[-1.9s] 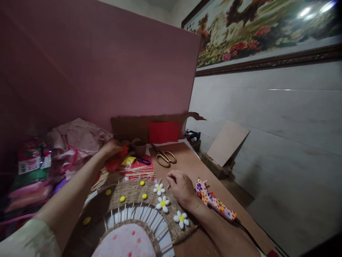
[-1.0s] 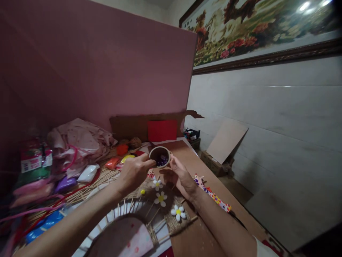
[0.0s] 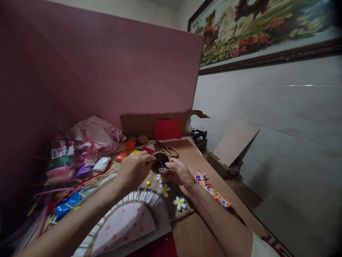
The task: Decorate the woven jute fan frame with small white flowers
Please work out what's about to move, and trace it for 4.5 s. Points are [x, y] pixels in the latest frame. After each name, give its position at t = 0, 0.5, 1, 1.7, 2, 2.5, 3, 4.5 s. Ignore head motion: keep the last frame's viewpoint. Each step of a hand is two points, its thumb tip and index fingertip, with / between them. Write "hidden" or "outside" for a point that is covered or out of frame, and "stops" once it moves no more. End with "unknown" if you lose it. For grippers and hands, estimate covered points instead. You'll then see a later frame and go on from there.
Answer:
small brown paper cup: [161, 163] [163, 169] [161, 163] [156, 169] [156, 170] [150, 183] [152, 179] [151, 178]
left hand: [152, 162]/[155, 162] [157, 169]/[156, 172] [160, 165]/[160, 169] [141, 172]/[140, 172] [134, 180]/[135, 179] [138, 188]/[140, 185] [127, 188]/[126, 192] unknown
right hand: [166, 163]/[164, 161] [160, 169]/[158, 164] [163, 166]/[161, 164] [164, 168]/[162, 169] [163, 170]/[161, 172] [157, 180]/[154, 184] [159, 173]/[156, 177] [160, 173]/[157, 178]

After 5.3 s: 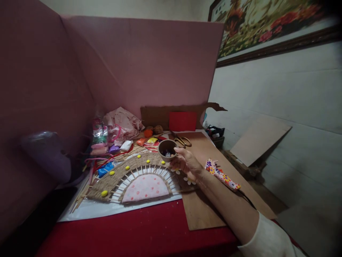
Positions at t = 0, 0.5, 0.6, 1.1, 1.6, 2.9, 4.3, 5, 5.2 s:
small brown paper cup: [168, 150] [178, 139] [177, 135] [166, 130] stops
right hand: [175, 149]/[172, 152] [183, 139]/[181, 139] [182, 134]/[179, 133] [169, 124]/[169, 126] unknown

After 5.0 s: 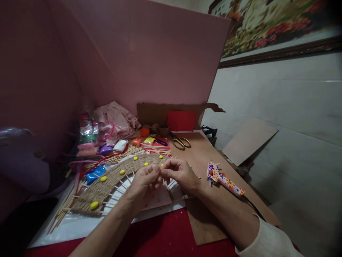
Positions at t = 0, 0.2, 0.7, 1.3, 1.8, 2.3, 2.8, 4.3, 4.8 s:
small white clay piece: hidden hidden hidden [152, 170] [152, 168] [161, 168] stops
left hand: [164, 167]/[160, 176] [164, 167]/[159, 177] [167, 173]/[159, 181] [159, 170]/[158, 167] [160, 166]/[158, 168] [159, 165]/[160, 165] [159, 165]/[162, 165] [162, 167]/[162, 170] [160, 165]/[162, 163]
right hand: [160, 171]/[162, 173] [161, 173]/[162, 174] [163, 175]/[163, 180] [162, 169]/[163, 173] [163, 172]/[160, 170] [163, 172]/[162, 168] [165, 172]/[161, 166] [163, 173]/[160, 169] [162, 172]/[160, 169]

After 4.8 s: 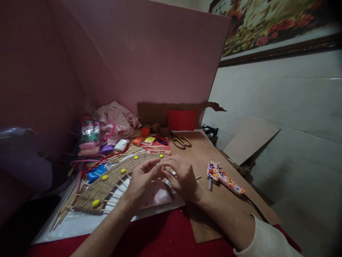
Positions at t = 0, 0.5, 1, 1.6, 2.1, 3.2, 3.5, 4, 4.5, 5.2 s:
left hand: [160, 164]/[163, 162] [162, 165]/[164, 166] [161, 167]/[159, 166] [160, 166]/[160, 169] [160, 166]/[161, 170] [161, 166]/[159, 171] [158, 163]/[160, 169] [160, 165]/[160, 169] [160, 166]/[160, 168] [158, 166]/[157, 162]

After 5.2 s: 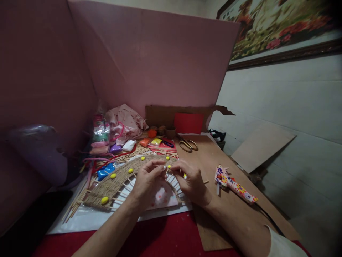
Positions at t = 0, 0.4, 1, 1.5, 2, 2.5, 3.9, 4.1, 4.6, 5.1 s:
small white clay piece: [165, 167] [162, 170] [157, 165] [152, 162] [147, 153] hidden [144, 176] [145, 173] [146, 163] [149, 167]
left hand: [166, 167]/[164, 163] [169, 169]/[166, 167] [162, 162]/[161, 161] [158, 158]/[156, 157] [156, 151]/[152, 148] [142, 100]/[139, 106] [156, 169]/[157, 164] [152, 162]/[155, 163] [153, 160]/[154, 164] [156, 166]/[155, 163]
right hand: [173, 170]/[170, 173] [176, 167]/[172, 166] [178, 164]/[178, 173] [182, 161]/[182, 168] [183, 157]/[182, 159] [192, 153]/[187, 154] [192, 154]/[188, 165] [191, 154]/[188, 166] [194, 153]/[190, 164] [194, 151]/[190, 162]

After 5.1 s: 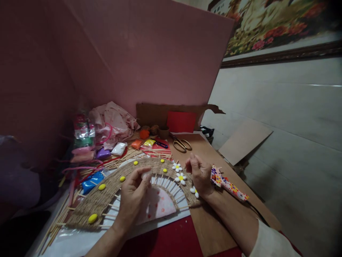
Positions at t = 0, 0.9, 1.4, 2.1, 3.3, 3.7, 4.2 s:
small white clay piece: [144, 176] [154, 175] [153, 175] hidden [145, 179] [148, 174] [152, 179]
right hand: [191, 156]/[187, 166] [215, 190]/[198, 175] [217, 207]/[196, 184] [196, 157]/[188, 156] [157, 147]/[158, 151] [159, 157]/[156, 159] [157, 183]/[154, 182]

